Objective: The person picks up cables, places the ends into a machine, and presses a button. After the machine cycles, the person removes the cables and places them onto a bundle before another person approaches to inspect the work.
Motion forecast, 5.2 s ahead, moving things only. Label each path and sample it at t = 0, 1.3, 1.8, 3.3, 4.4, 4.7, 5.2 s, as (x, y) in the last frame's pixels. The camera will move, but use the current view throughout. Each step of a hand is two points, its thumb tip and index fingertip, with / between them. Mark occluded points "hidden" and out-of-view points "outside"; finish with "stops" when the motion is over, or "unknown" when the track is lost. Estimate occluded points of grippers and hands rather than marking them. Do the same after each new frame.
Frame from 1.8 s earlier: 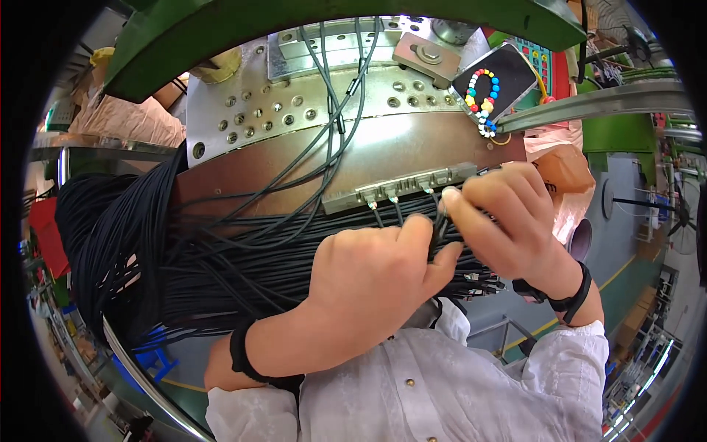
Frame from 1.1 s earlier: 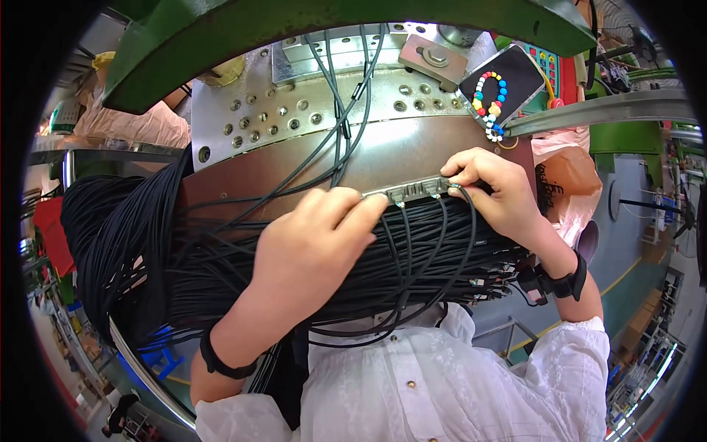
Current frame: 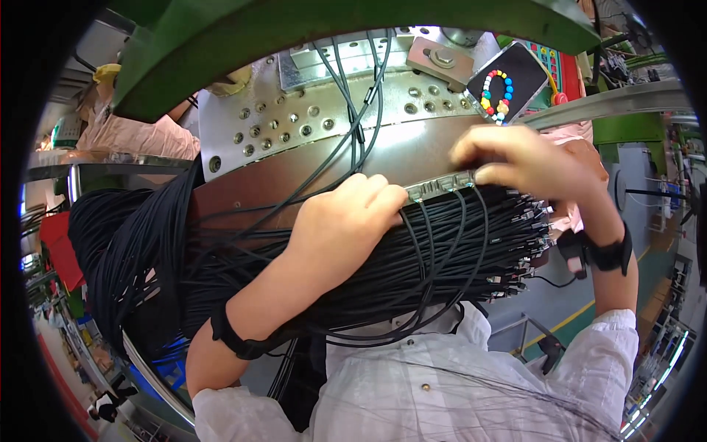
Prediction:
bunch of four black cables: (442, 260) (444, 272) (339, 134) hidden hidden (334, 155) (334, 155)
black plastic molding runner: hidden (392, 161) (392, 161) (392, 161) (385, 161) (383, 161) (486, 168)
left hand: (389, 220)/(392, 199) (259, 198)/(295, 214) (342, 34)/(371, 53) (315, 274)/(311, 267) (464, 328)/(453, 280) (348, 245)/(322, 197) (283, 233)/(281, 220)
right hand: (477, 166)/(466, 149) (445, 202)/(432, 179) (415, 9)/outside (497, 133)/(498, 93) (503, 157)/(493, 115) (431, 163)/(408, 131) (535, 171)/(537, 153)

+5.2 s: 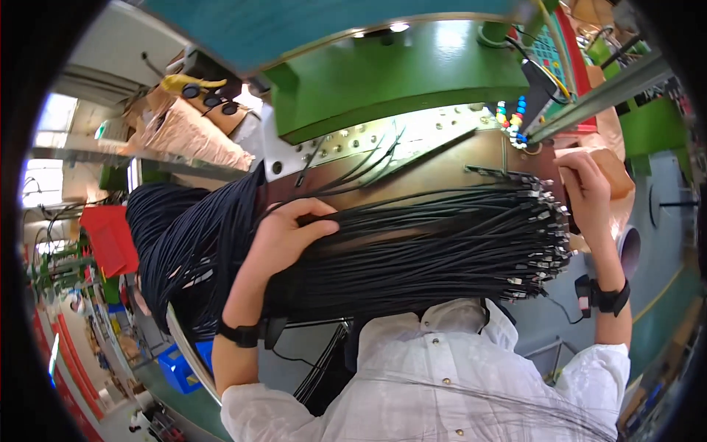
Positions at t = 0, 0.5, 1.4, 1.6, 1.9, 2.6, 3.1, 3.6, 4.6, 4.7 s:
slotted metal fixture bar: (422, 158) (422, 158) (422, 158) (427, 166) (435, 195) (430, 209) (432, 206) (425, 208) (447, 204) (446, 204)
bunch of four black cables: (370, 215) (504, 210) (404, 231) (409, 233) (410, 234) (402, 242) (404, 244) (428, 255) (442, 264) (441, 263)
black plastic molding runner: (503, 175) (597, 176) hidden hidden hidden hidden hidden hidden hidden hidden
left hand: (333, 227)/(331, 218) (495, 223)/(480, 227) (403, 242)/(428, 252) (409, 240)/(435, 249) (412, 239)/(438, 244) (396, 248)/(425, 252) (397, 250)/(425, 257) (424, 254)/(447, 267) (381, 224)/(416, 230) (377, 220)/(414, 226)
right hand: (549, 176)/(548, 160) (598, 199)/(604, 190) (443, 165)/(432, 151) (448, 168)/(440, 150) (458, 195)/(451, 179) (445, 215)/(430, 213) (441, 218)/(430, 213) (450, 200)/(443, 191) (490, 202)/(473, 189) (491, 203)/(472, 192)

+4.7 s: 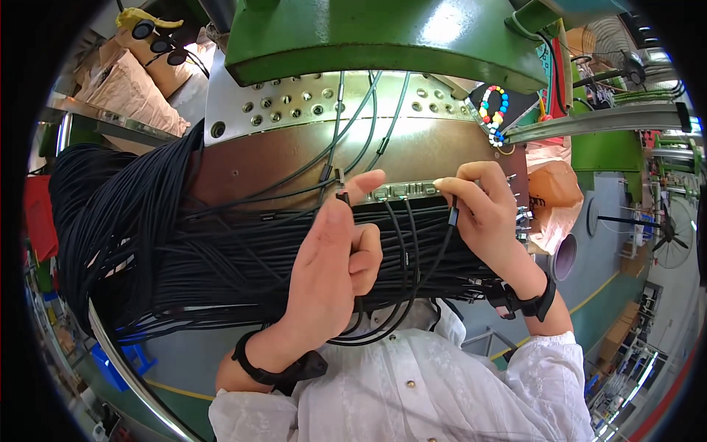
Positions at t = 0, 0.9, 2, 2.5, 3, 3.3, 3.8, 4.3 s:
slotted metal fixture bar: hidden hidden hidden hidden (360, 107) (384, 137) stops
bunch of four black cables: (359, 127) (359, 127) (359, 127) (369, 112) (124, 253) (192, 123) hidden hidden
bunch of four black cables: (411, 260) (418, 253) (417, 252) (419, 256) (419, 256) (416, 254) (367, 130) (375, 112)
black plastic molding runner: hidden hidden hidden hidden (372, 121) (392, 165) stops
left hand: (340, 204)/(383, 215) (408, 218)/(428, 237) (360, 122)/(357, 98) (386, 50)/(410, 77) unknown
right hand: (456, 195)/(442, 182) (443, 205)/(437, 197) (461, 196)/(459, 189) (424, 19)/(431, 24) (404, 128)/(397, 108) (432, 194)/(422, 168) (403, 33)/(402, 24) (414, 53)/(396, 33)

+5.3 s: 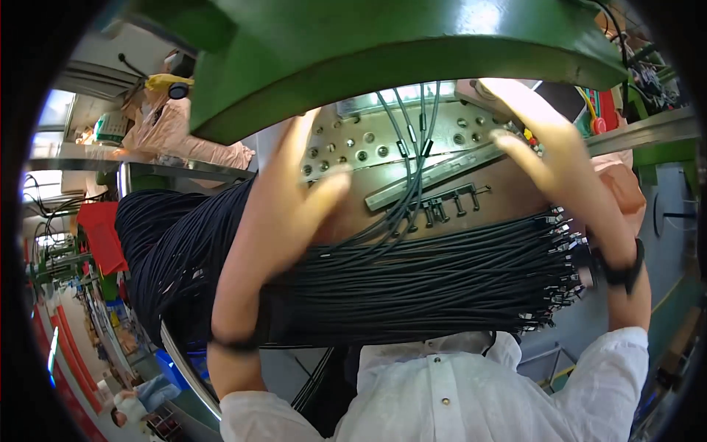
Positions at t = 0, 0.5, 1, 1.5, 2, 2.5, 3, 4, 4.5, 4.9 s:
large bundle of black cables: (376, 296) (376, 296) (376, 296) (376, 296) (376, 296) (342, 275) (334, 238) (384, 260) (279, 277) (279, 277)
bunch of four black cables: hidden hidden hidden hidden hidden hidden hidden (427, 237) (527, 230) (546, 242)
black plastic molding runner: (447, 206) (447, 206) (447, 206) (447, 206) (447, 206) (447, 206) (447, 206) (622, 204) hidden hidden
left hand: (346, 171)/(322, 108) (331, 325)/(323, 310) (355, 301)/(345, 286) (335, 331)/(305, 322) (282, 323)/(243, 295) (289, 327)/(248, 274) (267, 291)/(229, 244) (397, 249)/(394, 231) (546, 234)/(528, 242) (542, 265)/(533, 275)
right hand: (503, 135)/(491, 94) (533, 279)/(524, 271) (549, 257)/(539, 250) (490, 320)/(493, 274) unknown

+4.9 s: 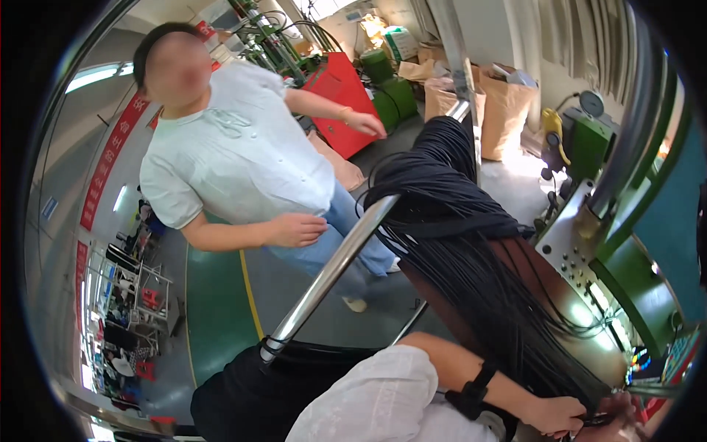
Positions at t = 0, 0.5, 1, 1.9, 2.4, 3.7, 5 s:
slotted metal fixture bar: (594, 338) (594, 338) (594, 338) (594, 338) (594, 338) (594, 338) (577, 357)
bunch of four black cables: (591, 420) (575, 373) (568, 385) (572, 368) (555, 354) (561, 364) (556, 372)
left hand: (578, 431)/(567, 434) (576, 384)/(576, 390) (568, 389)/(558, 403) (565, 375)/(564, 390) (553, 356)/(557, 371) (551, 361)/(551, 378) (560, 373)/(559, 392)
right hand: (627, 412)/(624, 392) (591, 366)/(575, 363) (612, 356)/(616, 345) (595, 370)/(603, 366) (574, 361)/(581, 356) unknown

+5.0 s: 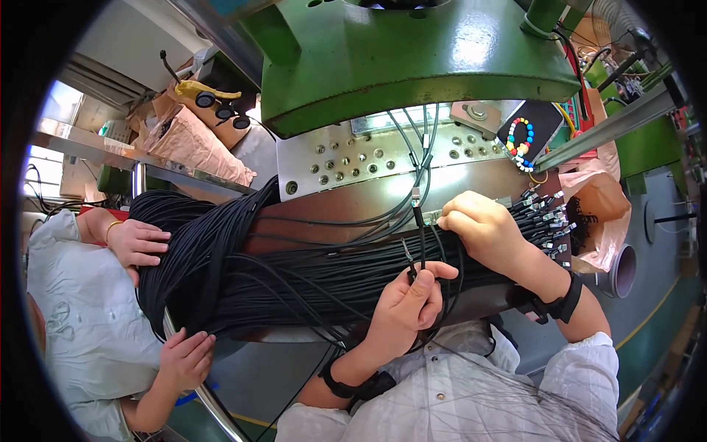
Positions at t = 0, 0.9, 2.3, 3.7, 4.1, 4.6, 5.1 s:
slotted metal fixture bar: hidden hidden hidden (387, 152) (418, 182) stops
bunch of four black cables: (420, 177) (420, 177) (420, 177) (367, 239) (258, 145) hidden hidden
bunch of four black cables: (424, 265) (458, 273) (466, 254) (460, 269) stops
black plastic molding runner: hidden hidden hidden (395, 160) (418, 192) (429, 191) (429, 191)
left hand: (424, 268)/(452, 273) (405, 244)/(422, 267) (437, 228)/(430, 228) (382, 263)/(368, 303) (193, 163)/(211, 160) (331, 177)/(335, 168) (332, 191)/(340, 185)
right hand: (455, 228)/(451, 223) (483, 216)/(483, 207) (505, 208)/(505, 205) (423, 161)/(418, 151) (448, 180)/(438, 166) (435, 82)/(437, 76) (420, 72)/(419, 62)

